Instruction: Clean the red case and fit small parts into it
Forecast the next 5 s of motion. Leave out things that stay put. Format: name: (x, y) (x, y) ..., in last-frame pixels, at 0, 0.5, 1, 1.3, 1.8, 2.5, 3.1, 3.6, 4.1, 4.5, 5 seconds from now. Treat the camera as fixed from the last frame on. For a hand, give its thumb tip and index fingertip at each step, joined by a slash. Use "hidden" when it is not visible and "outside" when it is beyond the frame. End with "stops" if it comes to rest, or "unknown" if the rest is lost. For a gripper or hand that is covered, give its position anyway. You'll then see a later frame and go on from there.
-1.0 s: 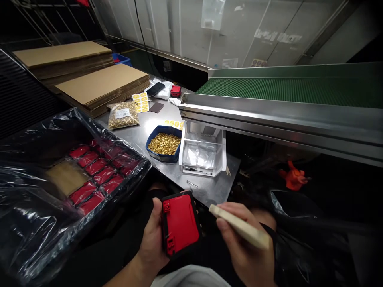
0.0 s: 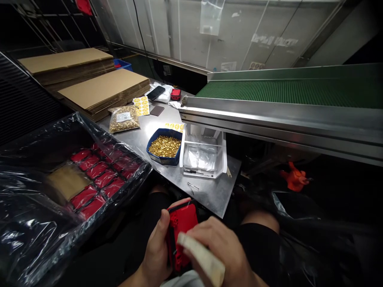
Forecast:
red and black plastic case: (183, 231) (188, 237) (190, 242) (190, 245) (188, 243) (185, 239) (187, 241) (187, 252) (181, 236) (181, 235) (177, 247)
beige half-round cleaning pad: (201, 257) (226, 221) (234, 236) (220, 245) (256, 221) (213, 197) stops
left hand: (168, 209)/(187, 202) (172, 205)/(193, 201) (173, 204)/(199, 207) (175, 208)/(198, 209) (175, 207)/(199, 211) (175, 234)/(192, 209) (196, 280)/(192, 212) outside/(194, 219) (160, 247)/(177, 201) (160, 216)/(174, 202) (162, 201)/(178, 200)
right hand: (192, 248)/(188, 237) (214, 224)/(213, 216) (217, 235)/(217, 222) (208, 245)/(207, 232) (234, 217)/(239, 206) (214, 199)/(215, 193) (197, 241)/(196, 214) (206, 234)/(199, 223) (185, 278)/(198, 206) (195, 263)/(209, 205) (194, 263)/(189, 227)

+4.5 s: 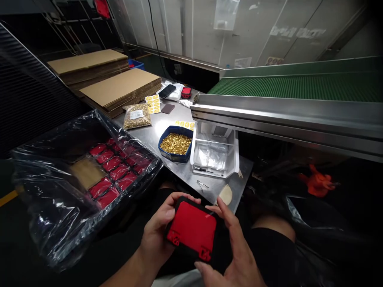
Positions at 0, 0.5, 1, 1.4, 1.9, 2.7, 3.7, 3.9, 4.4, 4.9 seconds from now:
red and black plastic case: (193, 230) (189, 241) (175, 223) (175, 228) (176, 232) (180, 235) (183, 251) (184, 252) (185, 254) (187, 255)
small metal nail clipper: (203, 185) (203, 185) (202, 185) (202, 187) (176, 219) (174, 227) (182, 226) (182, 226) (184, 225) (189, 223)
left hand: (174, 209)/(187, 197) (174, 196)/(190, 195) (156, 192)/(179, 188) (152, 195)/(175, 192) (155, 197)/(179, 196) (160, 200)/(184, 197) (167, 201)/(190, 204) (169, 202)/(191, 206) (174, 200)/(195, 207) (176, 200)/(197, 209)
right hand: (206, 258)/(221, 202) (207, 258)/(200, 223) (202, 193)/(204, 187) (205, 190)/(205, 186) (181, 224)/(179, 228) (178, 228)/(178, 238) (188, 235)/(185, 235) (190, 235)/(186, 237) (190, 236)/(186, 230) (197, 233)/(192, 230)

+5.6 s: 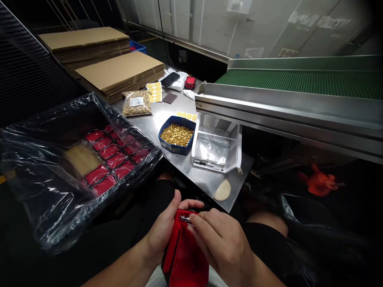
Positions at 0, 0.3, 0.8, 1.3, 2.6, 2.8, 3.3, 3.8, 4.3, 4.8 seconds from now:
red and black plastic case: (186, 250) (188, 247) (205, 225) (208, 226) (213, 237) (212, 239) (211, 237) (216, 233) (213, 232) (217, 224)
small metal nail clipper: (186, 219) (202, 225) (224, 204) (225, 202) (217, 202) (213, 205) (211, 205) (211, 202) (217, 196) (237, 195)
left hand: (180, 193)/(202, 205) (180, 190)/(203, 205) (185, 204)/(186, 191) (211, 239)/(199, 197) (212, 218)/(214, 229) (217, 221)/(207, 236) (217, 219)/(205, 233) (220, 238)/(219, 217) (219, 246)/(213, 220) (213, 234)/(205, 229)
right hand: (195, 228)/(189, 222) (209, 236)/(208, 223) (235, 206)/(220, 212) (234, 200)/(221, 211) (225, 205)/(219, 216) (221, 207)/(216, 218) (217, 203)/(213, 215) (218, 197)/(212, 211) (222, 193)/(220, 208) (246, 197)/(232, 204)

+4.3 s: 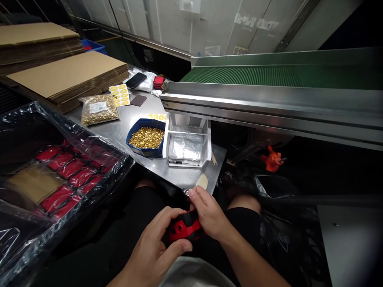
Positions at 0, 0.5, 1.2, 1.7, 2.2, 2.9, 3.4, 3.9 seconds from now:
red and black plastic case: (184, 229) (187, 220) (191, 244) (185, 225) (175, 222) (185, 229) (172, 233) (169, 235)
small metal nail clipper: (187, 192) (206, 187) (196, 201) (224, 213) (219, 211) (194, 195) (195, 192) (196, 190)
left hand: (189, 241)/(185, 217) (180, 231)/(176, 228) (188, 223)/(193, 213) (186, 242)/(181, 198) (165, 239)/(169, 191) (157, 231)/(164, 218) (140, 206)/(168, 188) (144, 201)/(174, 194)
right hand: (191, 189)/(192, 203) (214, 187)/(203, 197) (206, 200)/(196, 208) (238, 218)/(216, 207) (227, 219)/(212, 210) (198, 191)/(191, 201) unknown

